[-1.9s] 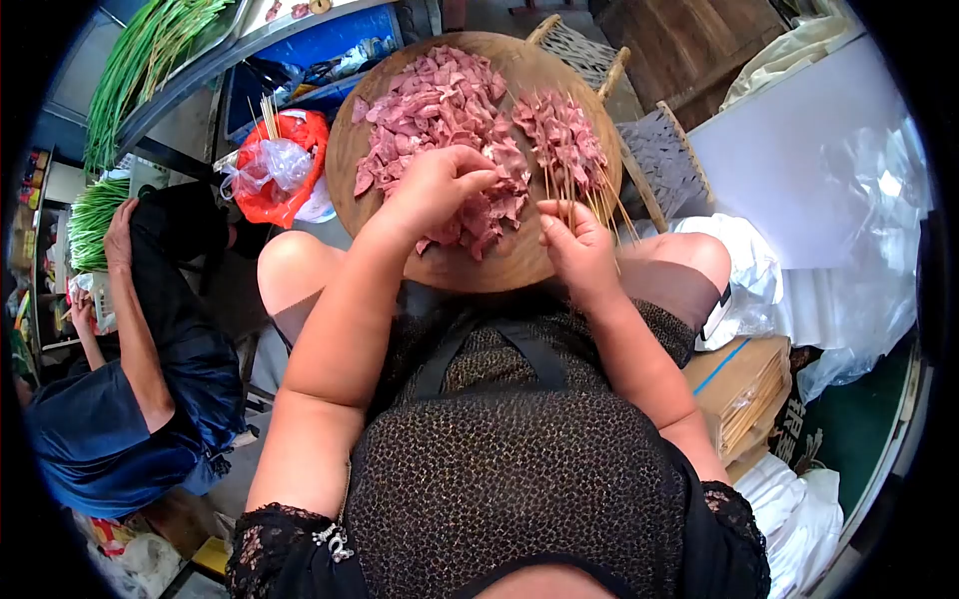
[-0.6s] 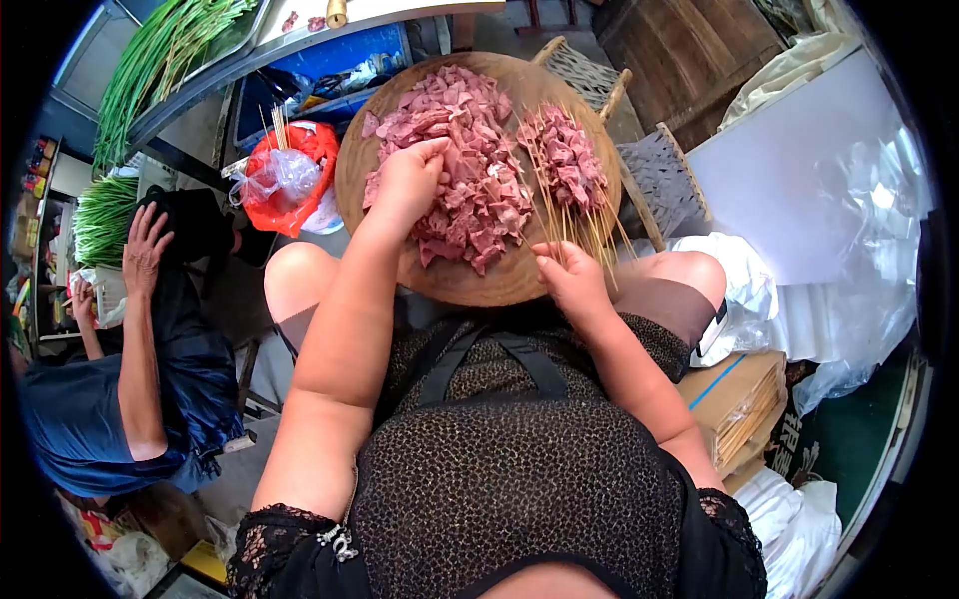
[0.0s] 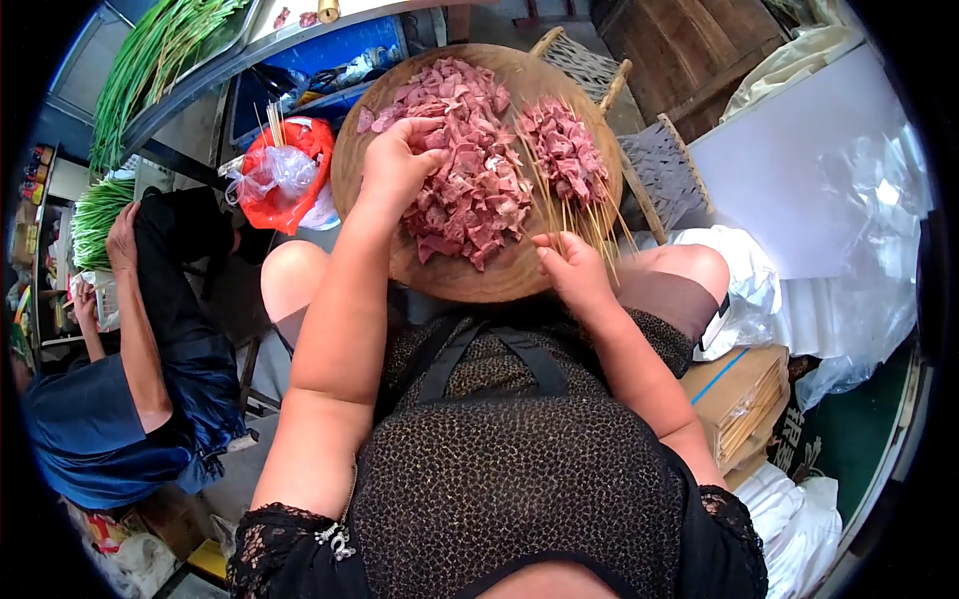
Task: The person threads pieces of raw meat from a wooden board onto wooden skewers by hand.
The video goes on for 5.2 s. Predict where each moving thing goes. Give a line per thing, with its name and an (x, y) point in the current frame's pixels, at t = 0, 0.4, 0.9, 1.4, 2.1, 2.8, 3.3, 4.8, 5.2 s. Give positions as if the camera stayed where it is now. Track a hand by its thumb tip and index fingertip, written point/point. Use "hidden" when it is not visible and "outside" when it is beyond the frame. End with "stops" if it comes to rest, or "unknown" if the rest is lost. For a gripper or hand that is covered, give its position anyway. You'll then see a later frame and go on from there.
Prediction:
bunch of bare wooden skewers: (545, 195) (569, 196) (538, 187) (545, 187) (579, 186) (546, 186) (547, 188) (581, 179) (567, 194)
wooden skewer with meat: (509, 201) (532, 188) (501, 195) (506, 194) (533, 180) (500, 195) (503, 195) (537, 175) (522, 188)
left hand: (447, 150)/(440, 135) (458, 142)/(459, 126) (437, 125)/(450, 120) (444, 131)/(457, 131) (468, 151)/(474, 137) (439, 121)/(451, 119) (445, 124)/(459, 124) (423, 123)/(423, 117) (443, 138)/(440, 137)
right hand: (540, 249)/(534, 243) (554, 244)/(549, 234) (543, 248)/(536, 239) (546, 251)/(538, 242) (560, 238)/(553, 228) (543, 246)/(535, 238) (545, 252)/(539, 243) (562, 235)/(553, 220) (554, 249)/(545, 235)

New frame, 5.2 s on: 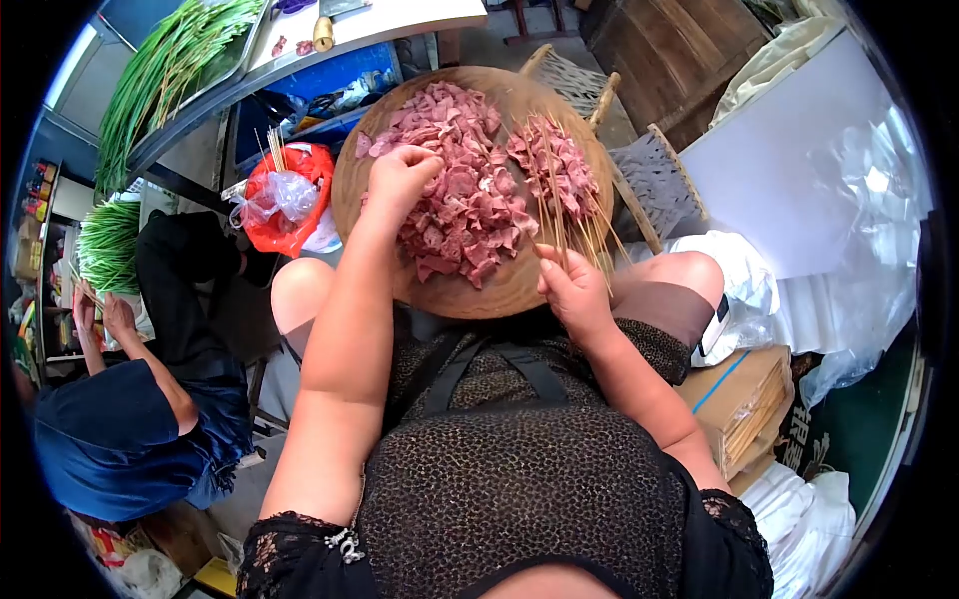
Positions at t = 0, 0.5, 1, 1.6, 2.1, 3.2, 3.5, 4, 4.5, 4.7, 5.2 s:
bunch of bare wooden skewers: (556, 210) (527, 208) (536, 212) (537, 213) (543, 212) (544, 212) (564, 204) (564, 208) (551, 213) (539, 217) (539, 215)
wooden skewer with meat: (512, 207) (482, 222) (490, 224) (492, 225) (501, 221) (503, 220) (522, 201) (521, 205) (503, 215) (496, 221) (496, 220)
left hand: (437, 161)/(434, 160) (413, 144)/(413, 136) (419, 143)/(418, 137) (425, 144)/(422, 136) (440, 155)/(440, 147) (456, 164)/(467, 164) (442, 187)/(437, 176) (448, 214)/(442, 198) (426, 157)/(431, 142) (433, 159)/(439, 137) (421, 147)/(434, 133)
right hand: (546, 264)/(536, 250) (528, 275)/(518, 263) (537, 279)/(527, 266) (542, 280)/(531, 267) (546, 276)/(537, 263) (541, 270)/(532, 258) (554, 257)/(545, 244) (553, 259)/(544, 246) (545, 270)/(534, 257) (537, 275)/(527, 262) (536, 274)/(526, 263)

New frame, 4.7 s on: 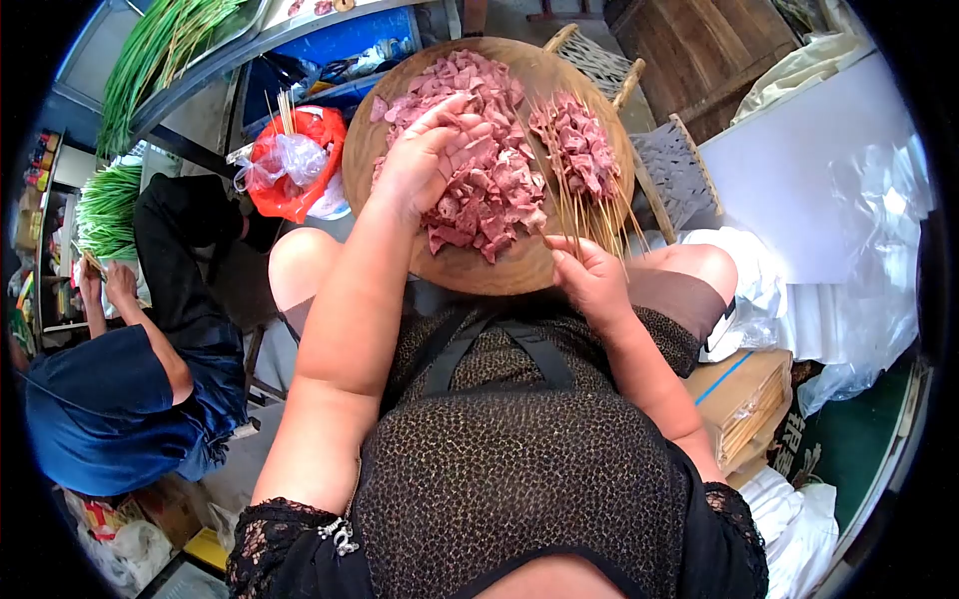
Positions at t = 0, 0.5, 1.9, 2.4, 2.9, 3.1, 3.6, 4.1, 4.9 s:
bunch of bare wooden skewers: (563, 195) (564, 192) (562, 180) (548, 179) (566, 177) (600, 152) (612, 143) (544, 184) (569, 179)
wooden skewer with meat: (518, 195) (518, 193) (518, 182) (509, 179) (532, 170) (579, 156) (584, 161) hidden hidden
left hand: (457, 125)/(464, 103) (445, 112)/(459, 99) (469, 121)/(488, 114) (474, 122)/(492, 121) (484, 114)/(517, 125) (454, 103)/(454, 92) (485, 171)/(478, 166) (465, 117)/(472, 113) (456, 111)/(468, 108)
right hand: (557, 254)/(547, 240) (556, 253)/(546, 242) (553, 238)/(543, 226) (540, 240)/(529, 227) (552, 223)/(544, 206) (614, 208)/(610, 188) (624, 208)/(617, 205) (564, 241)/(554, 246) (560, 247)/(554, 236)

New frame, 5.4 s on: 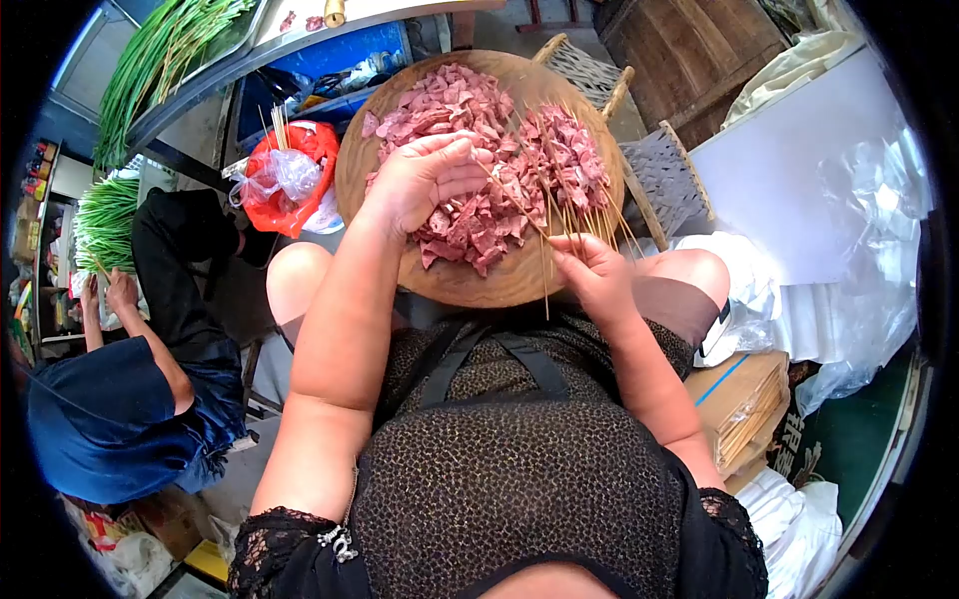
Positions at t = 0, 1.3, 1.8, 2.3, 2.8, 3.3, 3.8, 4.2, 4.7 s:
bunch of bare wooden skewers: (563, 192) (564, 197) (544, 198) (553, 196) (553, 195) (552, 187) (518, 180) (503, 178) (570, 188)
wooden skewer with meat: (517, 202) (523, 198) (496, 203) (506, 201) (511, 204) (512, 197) (486, 196) (459, 170) (533, 188)
left hand: (464, 141)/(475, 138) (445, 139)/(448, 148) (437, 129)/(447, 128) (450, 139)/(456, 135) (452, 139)/(470, 136) (482, 162)/(500, 160) (454, 143)/(470, 126) (462, 154)/(474, 141) (469, 233)/(462, 228)
right hand: (556, 255)/(551, 244) (551, 250)/(545, 241) (535, 253)/(531, 247) (544, 255)/(540, 246) (546, 253)/(542, 245) (538, 242)/(533, 235) (519, 239)/(509, 231) (505, 238)/(494, 229) (558, 238)/(547, 229)

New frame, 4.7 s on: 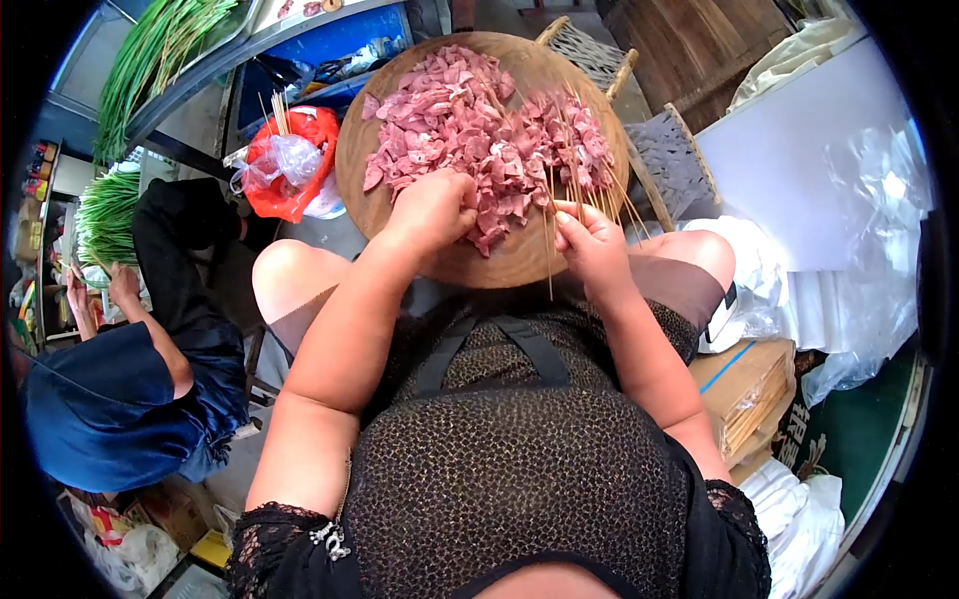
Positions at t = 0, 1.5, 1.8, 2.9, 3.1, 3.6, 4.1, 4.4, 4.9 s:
bunch of bare wooden skewers: (572, 165) (561, 193) (560, 192) (556, 190) (555, 190) (554, 188) (555, 177) (526, 182) (563, 173)
wooden skewer with meat: (535, 165) (520, 199) (518, 197) (509, 191) (511, 191) (512, 192) (507, 178) (484, 182) (529, 176)
left hand: (469, 211)/(463, 207) (460, 131)/(449, 111) (441, 114)/(452, 126) (444, 113)/(465, 113) (447, 116)/(467, 115) (461, 121)/(485, 119) (487, 136)/(508, 134) (474, 138)/(489, 142) (514, 139)/(522, 141)
right hand: (561, 216)/(549, 207) (566, 254)/(557, 246) unknown

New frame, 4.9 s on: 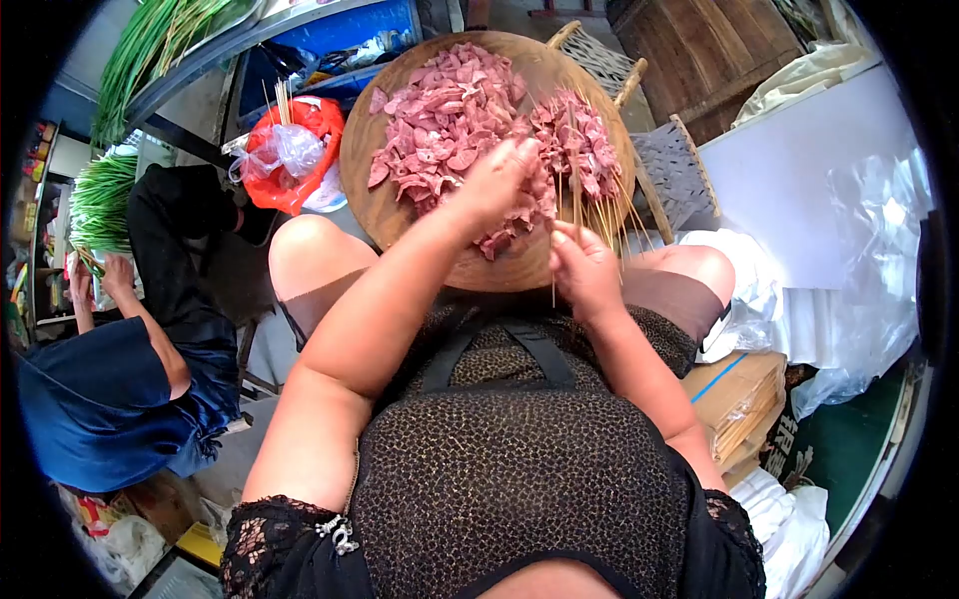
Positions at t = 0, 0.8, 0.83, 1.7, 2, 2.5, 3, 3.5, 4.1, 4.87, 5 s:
bunch of bare wooden skewers: (575, 183) (553, 195) (553, 196) (562, 191) (561, 191) (586, 182) (592, 189) (566, 196) (572, 195) (575, 187) (570, 185)
wooden skewer with meat: (541, 183) (505, 195) (505, 195) (520, 194) (520, 192) (543, 178) (548, 185) (516, 195) (521, 193) (533, 192) (530, 190)
piece of raw meat: hidden (442, 109) (442, 110) (466, 118) (470, 118) hidden hidden hidden hidden hidden hidden
left hand: (529, 146)/(536, 148) (436, 107)/(450, 106) (436, 107)/(450, 105) (467, 113)/(478, 113) (472, 115)/(483, 113) (491, 142)/(487, 144) (477, 145)/(475, 141) (441, 104)/(454, 98) (451, 110)/(463, 110) (487, 130)/(496, 129) (489, 133)/(497, 131)
right hand: (558, 235)/(551, 225) (552, 257)/(542, 248) (552, 257)/(542, 249) (562, 255)/(553, 244) (561, 253)/(551, 243) (573, 234)/(564, 221) (578, 240)/(568, 228) (562, 259)/(552, 251) (566, 259)/(556, 248) (577, 251)/(567, 241) (569, 248)/(559, 237)

